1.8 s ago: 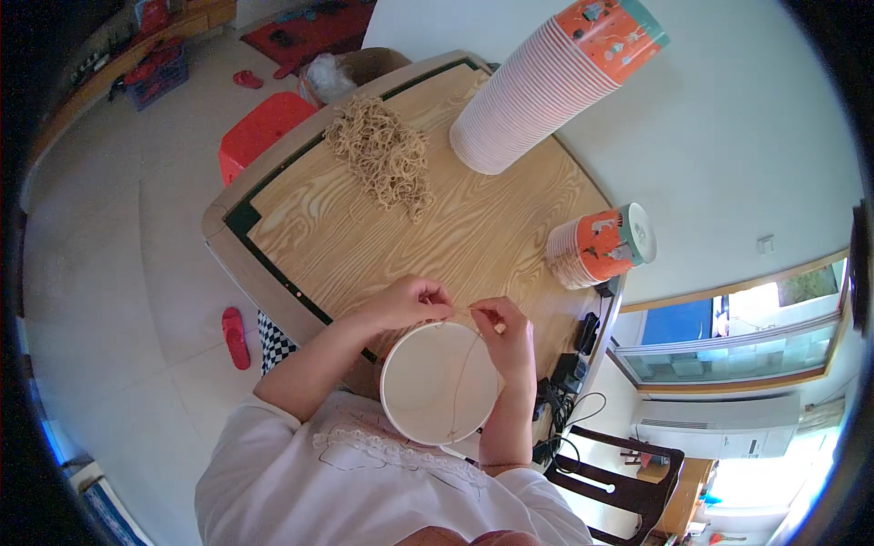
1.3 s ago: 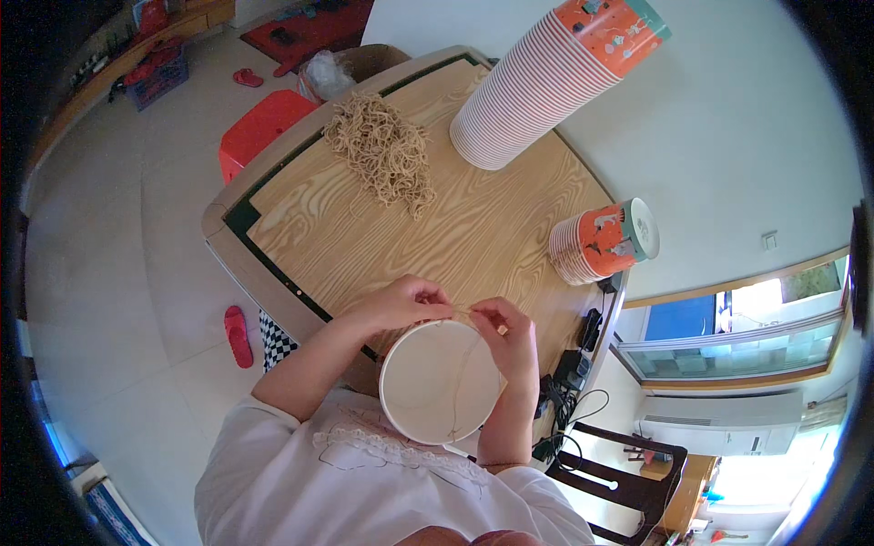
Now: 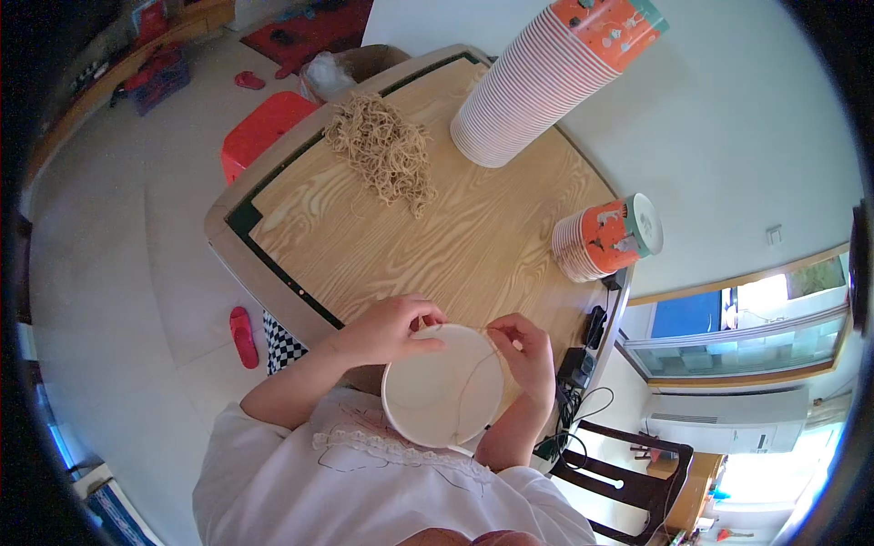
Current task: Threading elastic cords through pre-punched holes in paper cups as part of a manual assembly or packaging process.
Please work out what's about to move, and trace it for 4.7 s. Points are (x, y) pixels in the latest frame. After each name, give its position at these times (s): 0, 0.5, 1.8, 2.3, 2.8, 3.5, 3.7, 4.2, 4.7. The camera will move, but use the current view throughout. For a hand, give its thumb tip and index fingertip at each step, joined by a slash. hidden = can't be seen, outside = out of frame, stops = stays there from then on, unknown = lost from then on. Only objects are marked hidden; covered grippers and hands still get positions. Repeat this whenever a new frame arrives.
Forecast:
orange and teal paper cup: (441, 385) (442, 395) (439, 396) (438, 395) (423, 346) (426, 290) (430, 287) (432, 285) (449, 318)
tan elastic cord: (479, 363) (475, 380) (477, 383) (480, 381) (474, 371) (472, 328) (466, 330) (477, 332) (477, 307)
left hand: (439, 342)/(436, 327) (448, 353)/(442, 344) (444, 362)/(442, 347) (440, 361)/(434, 346) (394, 299)/(388, 294) (381, 256)/(383, 241) (384, 252)/(387, 234) (381, 248)/(379, 238) (438, 323)/(453, 304)
right hand: (492, 333)/(490, 329) (474, 336)/(471, 326) (478, 335)/(476, 325) (484, 337)/(482, 329) (480, 330)/(479, 311) (490, 324)/(491, 310) (470, 333)/(474, 324) (480, 324)/(486, 312) (487, 316)/(490, 305)

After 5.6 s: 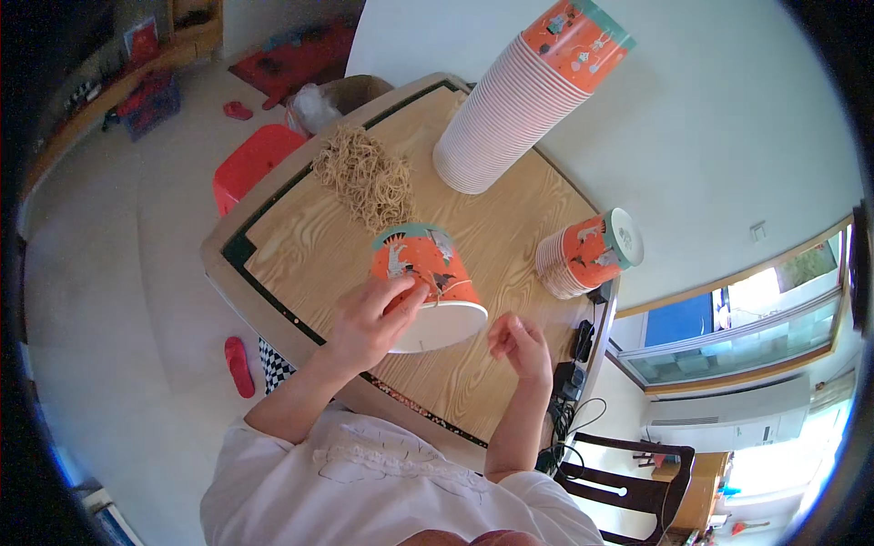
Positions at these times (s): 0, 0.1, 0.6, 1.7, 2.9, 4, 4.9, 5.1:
orange and teal paper cup: (426, 284) (418, 270) (449, 299) (439, 300) (633, 242) (604, 247) stops
orange and teal paper cup: (579, 44) (579, 44) (579, 44) (579, 44) (579, 44) (579, 44) (572, 38) (596, 24)
tan elastic cord: (444, 287) (437, 279) (463, 293) (464, 276) hidden hidden hidden hidden
left hand: (411, 312)/(426, 291) (418, 319)/(436, 297) (416, 309)/(434, 292) (386, 270)/(383, 257) (579, 233)/(608, 213) (554, 208)/(570, 191) (559, 112)/(560, 101) (560, 116)/(564, 102)
right hand: (508, 324)/(491, 330) (500, 321)/(467, 325) (509, 349)/(465, 326) (495, 322)/(497, 286) (654, 278)/(667, 253) (660, 235)/(667, 210) (617, 37)/(623, 34) (656, 26)/(657, 22)

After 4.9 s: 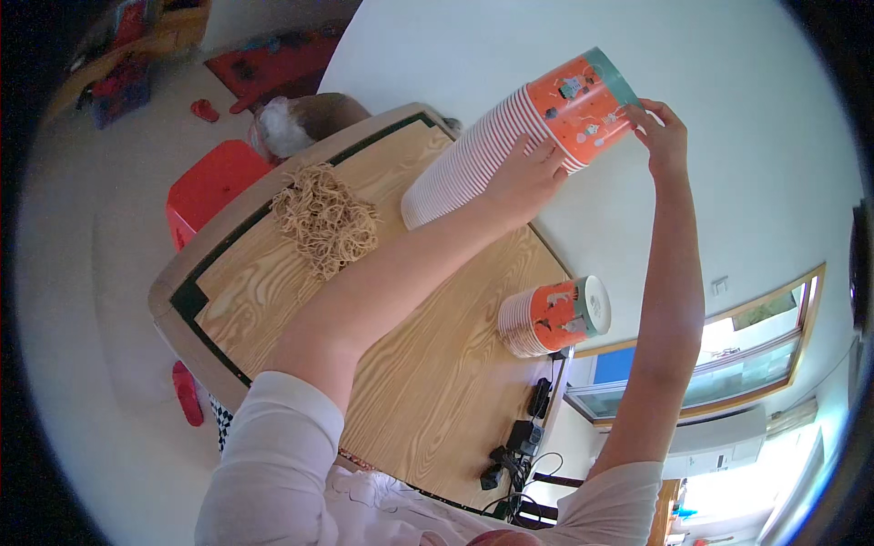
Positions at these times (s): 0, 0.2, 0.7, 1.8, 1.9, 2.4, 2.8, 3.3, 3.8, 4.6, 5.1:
orange and teal paper cup: (584, 105) (613, 91) (553, 301) (404, 384) (407, 385) (423, 402) (423, 402) (423, 402) (385, 417) stops
tan elastic cord: hidden hidden hidden hidden hidden (323, 519) (410, 409) (421, 406) (440, 405) (304, 456) (301, 453)
left hand: (552, 185)/(555, 171) (552, 188)/(558, 172) (402, 261)/(406, 242) (311, 318)/(309, 308) (319, 370)/(318, 361) (318, 504)/(319, 499) (402, 412)/(400, 390) (416, 409)/(416, 383) (417, 391)/(419, 385) (424, 398)/(419, 393) (427, 393)/(423, 391)
right hand: (629, 107)/(634, 103) (671, 100)/(671, 94) (618, 326)/(618, 309) (450, 380)/(439, 365) (450, 380)/(437, 366) (483, 358)/(479, 357) (426, 416)/(430, 396) (429, 404)/(436, 398) (443, 415)/(448, 408) (433, 404)/(443, 395) (431, 400)/(439, 396)

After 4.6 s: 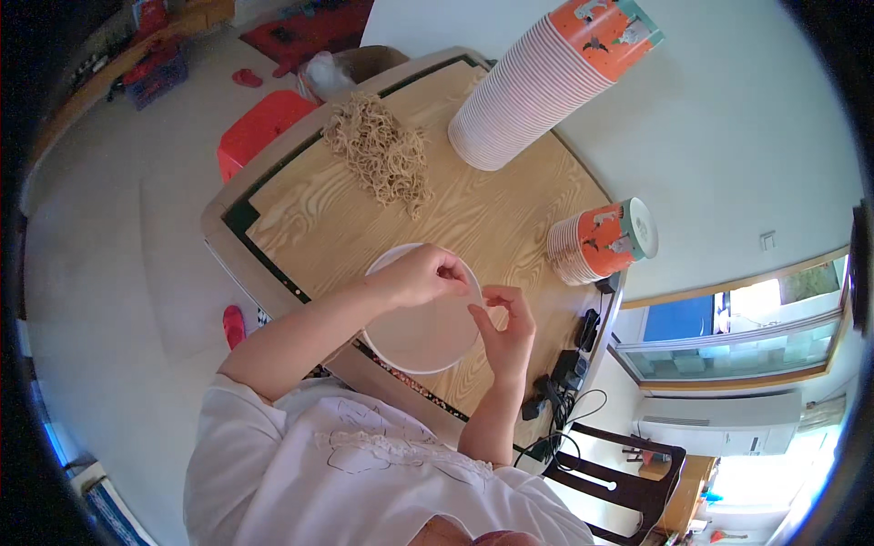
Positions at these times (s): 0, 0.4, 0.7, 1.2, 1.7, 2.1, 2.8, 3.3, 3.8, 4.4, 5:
orange and teal paper cup: (423, 313) (423, 311) (423, 311) (422, 311) (420, 306) (403, 300) stops
tan elastic cord: (341, 355) (338, 352) (338, 352) (336, 352) (334, 346) (327, 343) (327, 344) (329, 344) (336, 343) (349, 336) (347, 332)
left hand: (467, 295)/(462, 291) (469, 290)/(467, 290) (469, 286)/(467, 287) (468, 290)/(466, 287) (451, 280)/(446, 278) (443, 281)/(439, 277) (446, 276)/(442, 273) (446, 273)/(441, 270) (465, 288)/(460, 290) (446, 272)/(440, 270) (444, 267)/(439, 265)
right hand: (476, 304)/(486, 293) (474, 299)/(482, 293) (477, 296)/(486, 290) (479, 292)/(483, 294) (480, 287)/(484, 282) (465, 293)/(470, 283) (465, 286)/(459, 273) (469, 279)/(465, 275) (472, 292)/(475, 285) (477, 267)/(471, 271) (464, 273)/(459, 266)

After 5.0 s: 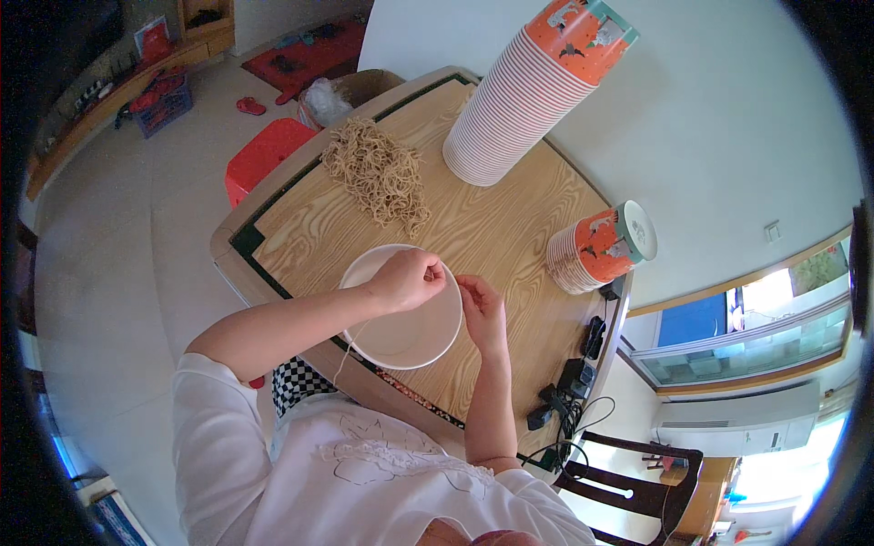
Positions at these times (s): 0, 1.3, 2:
orange and teal paper cup: (402, 313) (403, 309) (432, 395)
tan elastic cord: (350, 347) (342, 346) (457, 338)
left hand: (440, 281)/(435, 280) (429, 261)/(430, 255) (446, 340)/(437, 338)
right hand: (461, 287)/(456, 280) (479, 276)/(474, 276) (469, 317)/(468, 317)

